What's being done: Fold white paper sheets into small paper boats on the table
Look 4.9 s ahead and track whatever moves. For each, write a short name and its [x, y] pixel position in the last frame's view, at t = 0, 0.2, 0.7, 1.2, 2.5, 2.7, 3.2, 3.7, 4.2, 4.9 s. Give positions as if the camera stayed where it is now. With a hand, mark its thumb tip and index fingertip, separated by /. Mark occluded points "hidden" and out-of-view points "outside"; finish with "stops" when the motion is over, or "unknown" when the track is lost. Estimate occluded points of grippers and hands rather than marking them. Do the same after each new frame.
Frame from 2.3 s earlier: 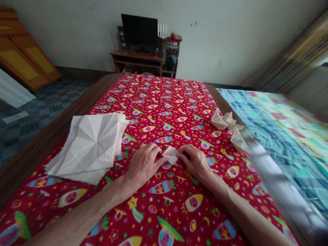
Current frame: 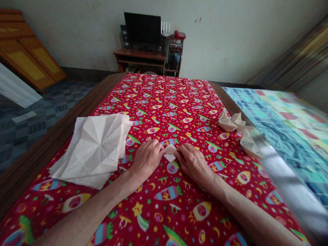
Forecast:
white folded paper boat: [170, 153] [170, 153] [170, 152] [169, 152] [174, 143] [173, 139] [171, 144] [174, 145] [172, 144] [172, 144]
left hand: [165, 150]/[161, 152] [169, 151]/[161, 153] [165, 151]/[160, 150] [161, 149]/[160, 149] [163, 139]/[164, 141] [158, 137]/[158, 139] [158, 140]/[163, 133] [172, 157]/[177, 145] [166, 156]/[168, 144] [159, 147]/[164, 139]
right hand: [176, 152]/[178, 155] [174, 152]/[178, 155] [175, 152]/[179, 153] [178, 153]/[180, 154] [186, 141]/[183, 144] [188, 140]/[187, 142] [186, 142]/[184, 145] [186, 145]/[182, 141] [186, 159]/[175, 149] [184, 147]/[183, 143]

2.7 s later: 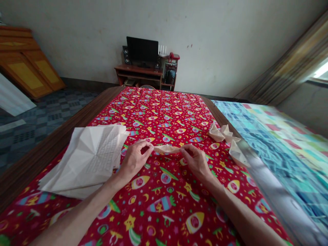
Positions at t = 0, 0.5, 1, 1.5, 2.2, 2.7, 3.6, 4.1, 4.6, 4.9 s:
white folded paper boat: [167, 149] [165, 154] [168, 155] [166, 154] [166, 154] [161, 153] [168, 168] [170, 170] [170, 166] [183, 155]
left hand: [152, 147]/[153, 149] [152, 150]/[158, 143] [166, 166]/[171, 155] [160, 166]/[163, 154] [153, 157]/[159, 149] [161, 155]/[160, 151] [161, 161]/[167, 153] [170, 163]/[170, 153] [170, 161]/[168, 152] [165, 155]/[166, 148]
right hand: [181, 149]/[180, 152] [179, 152]/[178, 155] [179, 155]/[175, 151] [179, 168]/[169, 159] [177, 157]/[176, 152] [174, 168]/[171, 169] [173, 164]/[175, 170] [172, 165]/[175, 172] [174, 167]/[168, 164] [189, 154]/[185, 152]

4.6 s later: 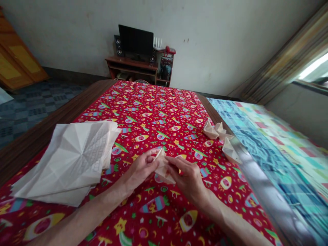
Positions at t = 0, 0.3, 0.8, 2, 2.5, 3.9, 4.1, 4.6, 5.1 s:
white folded paper boat: [164, 165] [178, 154] [213, 127] [209, 130] stops
left hand: [164, 160]/[162, 150] [158, 154]/[160, 146] [157, 160]/[163, 158] [158, 162]/[164, 161] [158, 162]/[165, 160] [77, 182]/[88, 170] [78, 182]/[87, 170] [71, 178]/[85, 171] [53, 173]/[64, 167]
right hand: [168, 166]/[162, 163] [183, 152]/[179, 150] [218, 123]/[215, 123] [213, 128]/[212, 133] [211, 125]/[210, 129] [189, 163]/[188, 164] stops

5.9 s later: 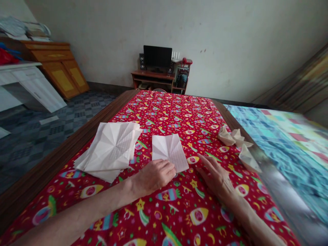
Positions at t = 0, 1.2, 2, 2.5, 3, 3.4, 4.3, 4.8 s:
creased white paper sheet: [169, 153] [179, 173] [177, 156] stops
left hand: [172, 173]/[172, 175] [160, 173]/[167, 172] [162, 162]/[161, 168] [163, 162]/[157, 167] [162, 162]/[157, 167] [161, 160]/[161, 155] [184, 180]/[189, 165] [182, 180]/[190, 170]
right hand: [199, 168]/[197, 157] [199, 178]/[191, 179] [193, 164]/[196, 174] [192, 165]/[197, 173] [193, 164]/[198, 172] [193, 164]/[198, 172] [194, 164]/[196, 167] [185, 167]/[183, 152]

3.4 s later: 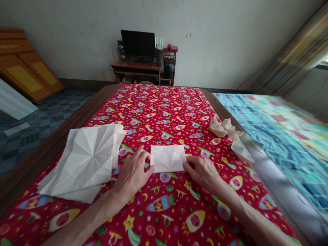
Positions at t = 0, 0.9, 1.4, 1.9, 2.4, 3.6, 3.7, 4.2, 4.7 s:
creased white paper sheet: [168, 158] [168, 157] [167, 158] [169, 158] [168, 159] [163, 161] [163, 162] [165, 169] [164, 163]
left hand: [151, 163]/[150, 158] [177, 183]/[182, 165] [175, 184]/[183, 170] [163, 182]/[171, 170] [150, 184]/[160, 173] [151, 159]/[160, 155] [150, 164]/[160, 160] [152, 177]/[161, 174] [153, 168]/[151, 175]
right hand: [186, 162]/[191, 170] [187, 162]/[189, 165] [177, 168]/[174, 151] [170, 191]/[166, 167] [186, 192]/[180, 171] [172, 171]/[165, 168] [176, 169]/[169, 168] [181, 176]/[174, 175] [177, 167]/[183, 177]

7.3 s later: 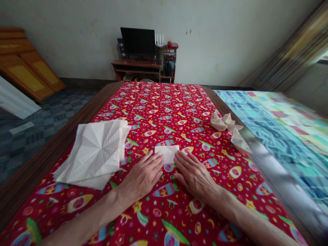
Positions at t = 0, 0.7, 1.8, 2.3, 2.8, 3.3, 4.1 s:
left hand: [162, 171]/[167, 162] [158, 163]/[162, 151] [167, 174]/[170, 171] [164, 166]/[162, 171] [163, 163]/[160, 168] [162, 164]/[158, 168] [164, 162]/[169, 155]
right hand: [175, 175]/[172, 159] [180, 157]/[182, 152] [177, 170]/[177, 174] [181, 170]/[179, 171] [181, 176]/[175, 169] [182, 176]/[173, 168] [180, 175]/[176, 172]

